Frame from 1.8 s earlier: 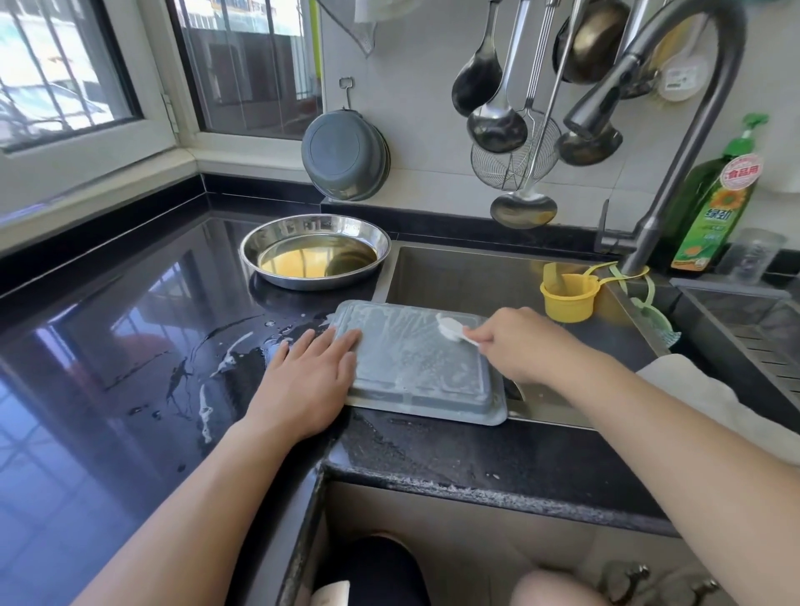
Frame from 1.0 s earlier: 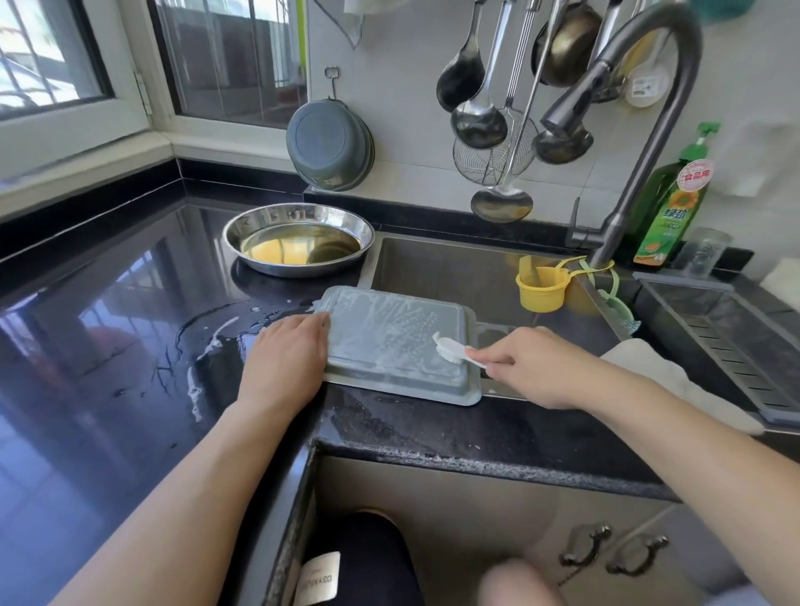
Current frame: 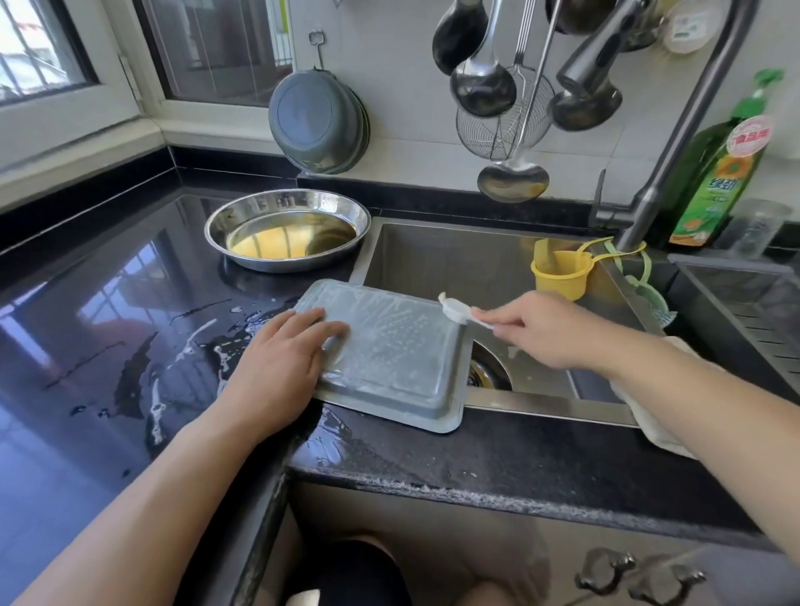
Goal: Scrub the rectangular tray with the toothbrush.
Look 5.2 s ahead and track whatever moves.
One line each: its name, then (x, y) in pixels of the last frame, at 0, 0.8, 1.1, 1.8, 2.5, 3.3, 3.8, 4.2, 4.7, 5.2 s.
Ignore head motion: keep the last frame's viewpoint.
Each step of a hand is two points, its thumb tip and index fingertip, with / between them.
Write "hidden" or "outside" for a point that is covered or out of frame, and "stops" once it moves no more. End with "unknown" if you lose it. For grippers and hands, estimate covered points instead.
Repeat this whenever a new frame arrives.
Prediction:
gray rectangular tray: (378, 354) (361, 363) (360, 364) (361, 365) (364, 362) (358, 365) (364, 368) (361, 367) (374, 368) (379, 369)
white toothbrush: (474, 319) (443, 385) (451, 324) (386, 299) (377, 293) (492, 356) (404, 280) (490, 357) (448, 332) (465, 380)
left hand: (321, 341)/(341, 333) (318, 317)/(327, 307) (329, 315)/(323, 295) (329, 312)/(323, 291) (322, 314)/(316, 297) (342, 302)/(353, 292) (350, 300)/(356, 286) (346, 302)/(351, 288) (348, 306)/(344, 297) (341, 307)/(338, 297)
right hand: (489, 316)/(461, 302) (460, 380)/(427, 374) (466, 321)/(435, 316) (413, 294)/(377, 291) (407, 291)/(368, 289) (507, 354)/(475, 343) (421, 280)/(402, 283) (508, 357)/(477, 355) (469, 331)/(434, 323) (483, 388)/(445, 367)

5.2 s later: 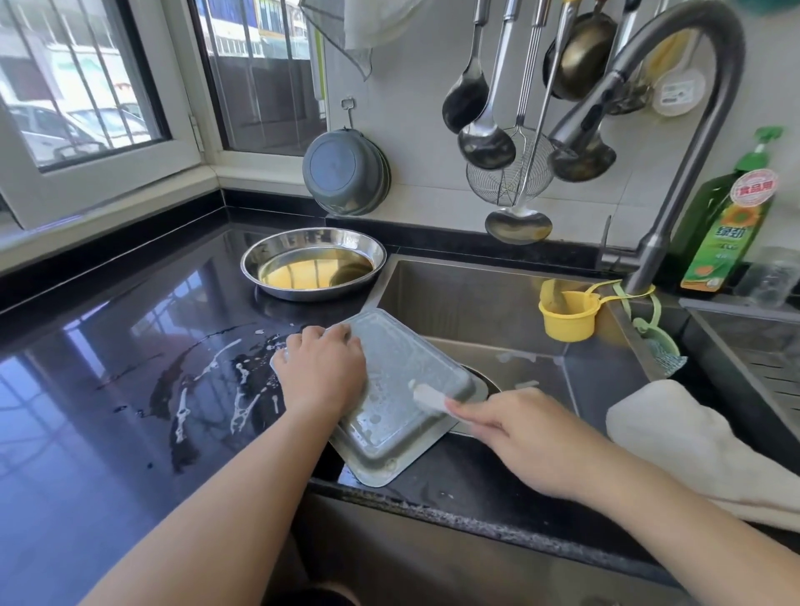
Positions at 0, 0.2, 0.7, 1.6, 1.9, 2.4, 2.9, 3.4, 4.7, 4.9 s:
white toothbrush: (449, 406) (490, 405) (449, 421) (423, 443) (483, 398) (512, 368) (480, 372) (495, 364) (384, 317) (321, 348)
left hand: (347, 335)/(347, 325) (347, 337)/(343, 324) (348, 338)/(346, 326) (343, 336)/(339, 327) (343, 337)/(340, 326) (343, 337)/(340, 327) (342, 337)/(339, 328) (339, 337)/(340, 332) (283, 368)/(286, 364) (283, 369)/(286, 347)
right hand: (465, 415)/(431, 393) (511, 405)/(490, 404) (465, 411)/(461, 415) (439, 431)/(430, 434) (494, 395)/(482, 390) (525, 370)/(513, 364) (511, 375)/(521, 387) (515, 371)/(520, 390) (407, 318)/(383, 319) (350, 343)/(325, 346)

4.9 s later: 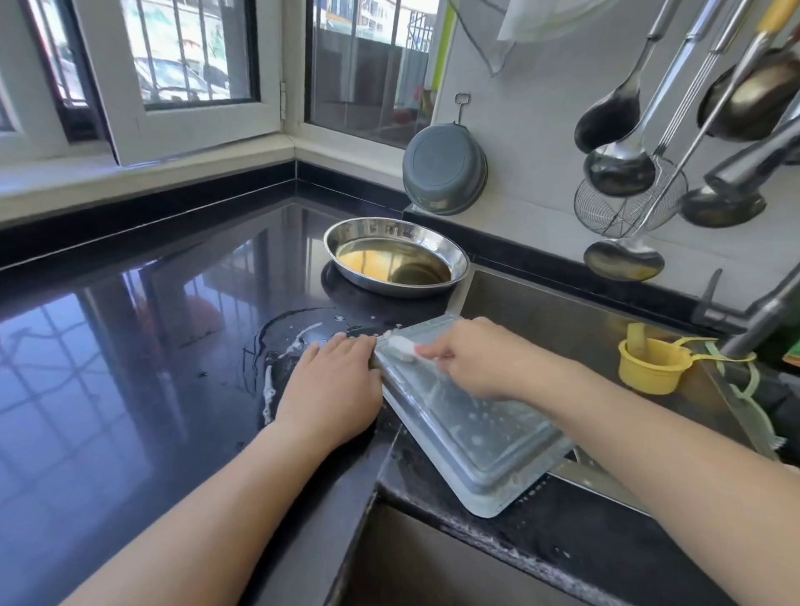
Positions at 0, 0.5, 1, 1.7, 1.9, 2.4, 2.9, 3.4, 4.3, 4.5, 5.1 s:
gray rectangular tray: (472, 411) (471, 410) (471, 409) (463, 407) (466, 407) (465, 407) (464, 408) (461, 405) (470, 398) (478, 386) (427, 309)
white toothbrush: (415, 351) (428, 344) (479, 356) (477, 424) (523, 406) (528, 450) (422, 380) (536, 485) (683, 393) (685, 394) (658, 404)
left hand: (372, 365)/(372, 342) (371, 364)/(364, 338) (370, 366)/(358, 355) (371, 365)/(360, 354) (370, 365)/(360, 361) (370, 365)/(361, 370) (373, 365)/(365, 369) (371, 367)/(364, 371) (563, 444)/(542, 364) (555, 388)/(552, 354) (337, 237)/(360, 247)
right hand: (450, 353)/(417, 349) (455, 345)/(424, 346) (506, 354)/(466, 343) (507, 426)/(464, 411) (544, 408)/(503, 393) (545, 456)/(505, 428) (455, 378)/(414, 372) (565, 491)/(512, 461) (704, 423)/(692, 396) (708, 422)/(688, 398) (682, 433)/(664, 412)

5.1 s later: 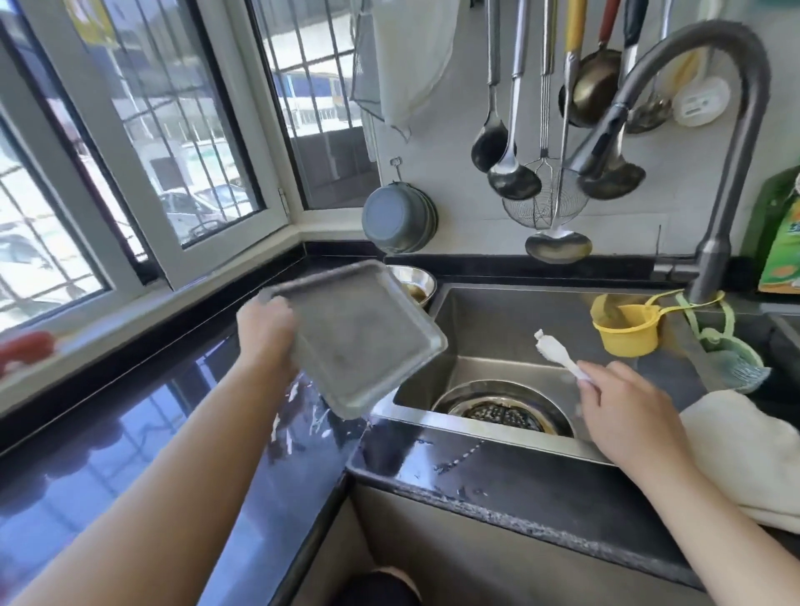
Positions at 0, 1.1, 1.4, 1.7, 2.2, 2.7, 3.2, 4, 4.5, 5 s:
gray rectangular tray: (356, 335) (359, 380) (361, 382) (363, 381) (354, 383) (356, 383) (361, 382) stops
white toothbrush: (569, 362) (319, 398) (314, 378) (316, 381) (314, 376) (339, 344) (334, 353) (385, 336) (375, 353) (391, 332)
left hand: (278, 305)/(292, 308) (295, 399)/(287, 413) (305, 402)/(288, 412) (311, 402)/(296, 408) (311, 404)/(296, 408) (307, 401)/(308, 372) (316, 399)/(306, 365) stops
right hand: (588, 381)/(579, 367) (330, 392)/(308, 390) (326, 373)/(309, 371) (329, 376)/(310, 372) (327, 370)/(307, 369) (356, 346)/(350, 347) (347, 355)/(337, 349) (403, 340)/(395, 336) (389, 347)/(372, 345) (403, 318)/(396, 326)

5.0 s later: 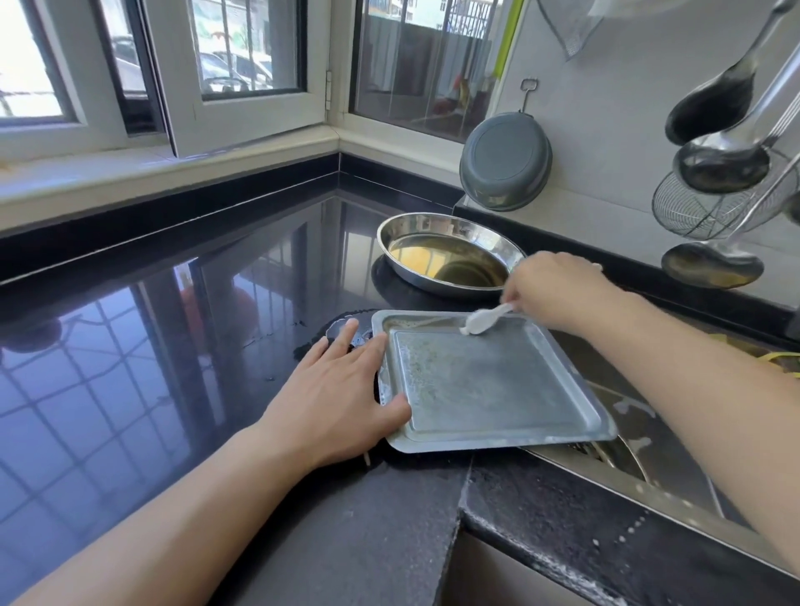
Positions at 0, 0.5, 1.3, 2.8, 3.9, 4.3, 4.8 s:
gray rectangular tray: (481, 381) (484, 383) (483, 384) (484, 387) (484, 398) (486, 392) (486, 390)
white toothbrush: (498, 314) (550, 329) (432, 393) (401, 390) (437, 373) (436, 380) (515, 429)
left hand: (405, 384)/(388, 323) (402, 386)/(391, 329) (401, 383)/(387, 331) (335, 358)/(388, 331) (371, 361)/(387, 345) (373, 361)/(386, 348) (382, 364)/(381, 360)
right hand: (524, 301)/(507, 308) (566, 332)/(554, 335) (455, 395)/(479, 411) (414, 393)/(395, 384) (447, 371)/(446, 382) (444, 381)/(446, 388) (536, 430)/(512, 425)

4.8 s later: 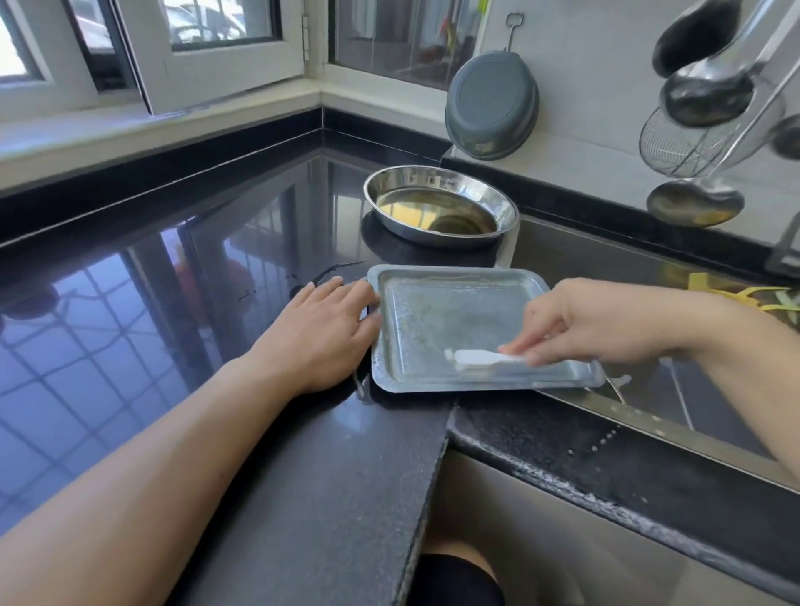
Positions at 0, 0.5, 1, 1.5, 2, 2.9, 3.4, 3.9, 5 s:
white toothbrush: (499, 360) (519, 377) (525, 373) (447, 373) (426, 299) (440, 286) (443, 298) (461, 286) (478, 296)
left hand: (373, 309)/(372, 307) (379, 310)/(367, 313) (384, 312)/(373, 307) (382, 311)/(375, 309) (375, 307)/(372, 314) (387, 316)/(376, 308) (386, 312)/(379, 304) (385, 314)/(379, 301) (387, 319)/(379, 305)
right hand: (517, 359)/(496, 356) (535, 378)/(514, 372) (542, 377)/(524, 375) (459, 368)/(446, 365) (444, 295)/(440, 301) (461, 277)/(467, 289) (467, 301)/(471, 312) (483, 289)/(490, 303) (493, 302)/(492, 303)

